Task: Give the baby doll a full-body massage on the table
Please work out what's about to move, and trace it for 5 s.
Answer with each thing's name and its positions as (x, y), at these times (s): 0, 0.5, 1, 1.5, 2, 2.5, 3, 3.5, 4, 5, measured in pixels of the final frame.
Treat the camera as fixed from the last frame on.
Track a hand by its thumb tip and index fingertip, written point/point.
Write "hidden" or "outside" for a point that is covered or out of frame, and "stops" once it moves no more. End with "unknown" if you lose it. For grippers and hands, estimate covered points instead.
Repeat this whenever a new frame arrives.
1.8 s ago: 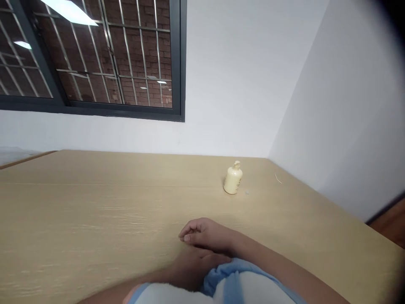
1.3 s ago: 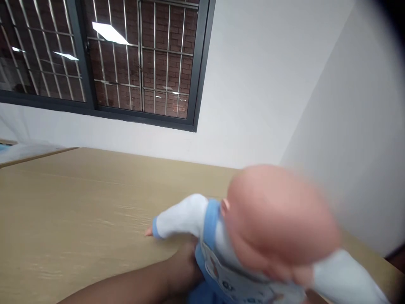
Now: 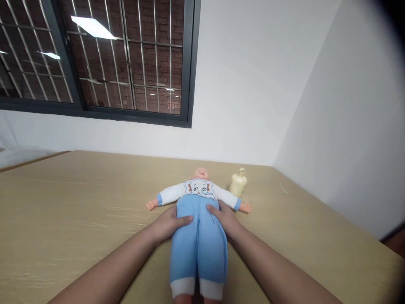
baby doll in blue and white outfit: (199, 213) (199, 217) (195, 238) (195, 240) (195, 241) (195, 241) (195, 241) (194, 246) stops
left hand: (193, 216)/(193, 204) (187, 206)/(183, 193) (190, 207)/(191, 209) (188, 206)/(187, 207) (174, 203)/(179, 200) (174, 205)/(175, 210) (181, 203)/(185, 206) (182, 205)/(186, 208) (178, 206)/(181, 210) unknown
right hand: (209, 204)/(209, 200) (212, 204)/(213, 197) (208, 209)/(206, 211) (208, 209)/(207, 210) (212, 208)/(212, 215) (215, 210)/(217, 213) (214, 206)/(206, 200) (215, 206)/(211, 210) (217, 208)/(215, 212) (197, 184)/(194, 188)

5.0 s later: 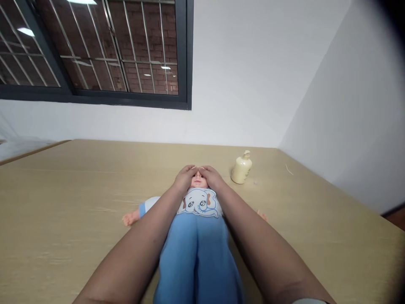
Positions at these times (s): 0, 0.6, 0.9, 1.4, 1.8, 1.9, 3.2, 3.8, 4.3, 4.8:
right hand: (199, 168)/(197, 173) (200, 171)/(199, 165) (202, 173)/(200, 165) (205, 177)/(201, 165) (198, 172)/(199, 165) (199, 172)/(199, 165) (199, 172)/(199, 167) (202, 173)/(200, 167) (204, 175)/(201, 168) (199, 172)/(201, 169)

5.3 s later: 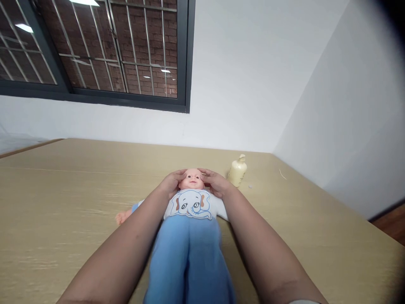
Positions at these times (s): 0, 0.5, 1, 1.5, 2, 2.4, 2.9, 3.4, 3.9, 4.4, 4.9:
left hand: (191, 175)/(193, 172) (189, 173)/(190, 171) (192, 174)/(190, 172) (188, 176)/(189, 170) (190, 174)/(189, 171) (194, 175)/(190, 173) (190, 174)/(191, 171) (189, 172)/(189, 170) (193, 174)/(189, 172) (189, 175)/(188, 168) (193, 187)/(190, 167)
right hand: (199, 177)/(197, 171) (198, 176)/(197, 171) (195, 174)/(196, 170) (199, 178)/(197, 170) (199, 178)/(197, 170) (193, 175)/(196, 170) (198, 176)/(197, 169) (199, 177)/(197, 169) (193, 174)/(196, 170) (197, 179)/(194, 170) (194, 189)/(198, 166)

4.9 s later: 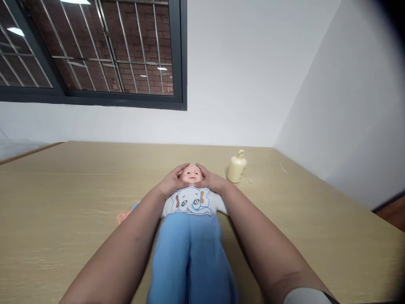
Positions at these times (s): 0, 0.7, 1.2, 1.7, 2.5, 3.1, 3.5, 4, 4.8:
left hand: (192, 185)/(190, 165) (189, 178)/(186, 166) (188, 175)/(185, 165) (192, 181)/(188, 165) (186, 174)/(186, 166) (192, 179)/(186, 165) (184, 178)/(185, 165) (193, 177)/(185, 164) (187, 178)/(188, 164)
right hand: (193, 186)/(198, 164) (195, 179)/(196, 164) (197, 173)/(196, 164) (191, 182)/(192, 166) (196, 177)/(193, 166) (191, 182)/(194, 165) (199, 180)/(202, 163) (192, 179)/(198, 163) (196, 181)/(192, 167)

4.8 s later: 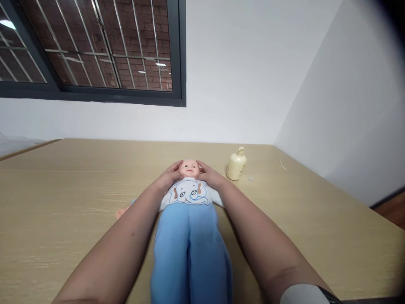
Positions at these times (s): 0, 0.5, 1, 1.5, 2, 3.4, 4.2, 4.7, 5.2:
left hand: (186, 176)/(187, 162) (187, 170)/(185, 162) (192, 177)/(186, 162) (184, 176)/(188, 163) (193, 177)/(186, 163) (191, 177)/(186, 163) (181, 177)/(185, 163) (184, 169)/(184, 163) (215, 146)/(215, 151)
right hand: (194, 179)/(191, 164) (193, 174)/(192, 163) (190, 179)/(191, 163) (196, 179)/(192, 164) (190, 179)/(190, 162) (189, 179)/(192, 161) (198, 177)/(192, 165) (200, 170)/(200, 160) (243, 149)/(239, 138)

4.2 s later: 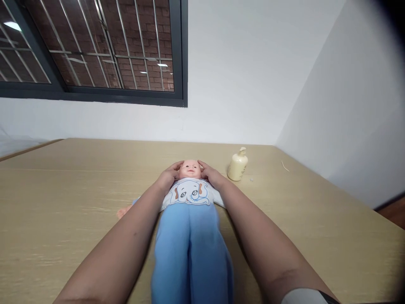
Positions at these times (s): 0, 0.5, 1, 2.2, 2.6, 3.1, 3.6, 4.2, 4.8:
left hand: (182, 177)/(186, 163) (185, 169)/(185, 163) (217, 147)/(217, 152) unknown
right hand: (199, 177)/(194, 165) (202, 170)/(201, 160) (244, 149)/(240, 139) (174, 178)/(179, 161) (162, 189)/(168, 162) (163, 189)/(169, 160) (161, 188)/(172, 153) (157, 199)/(166, 153) (156, 196)/(161, 158)

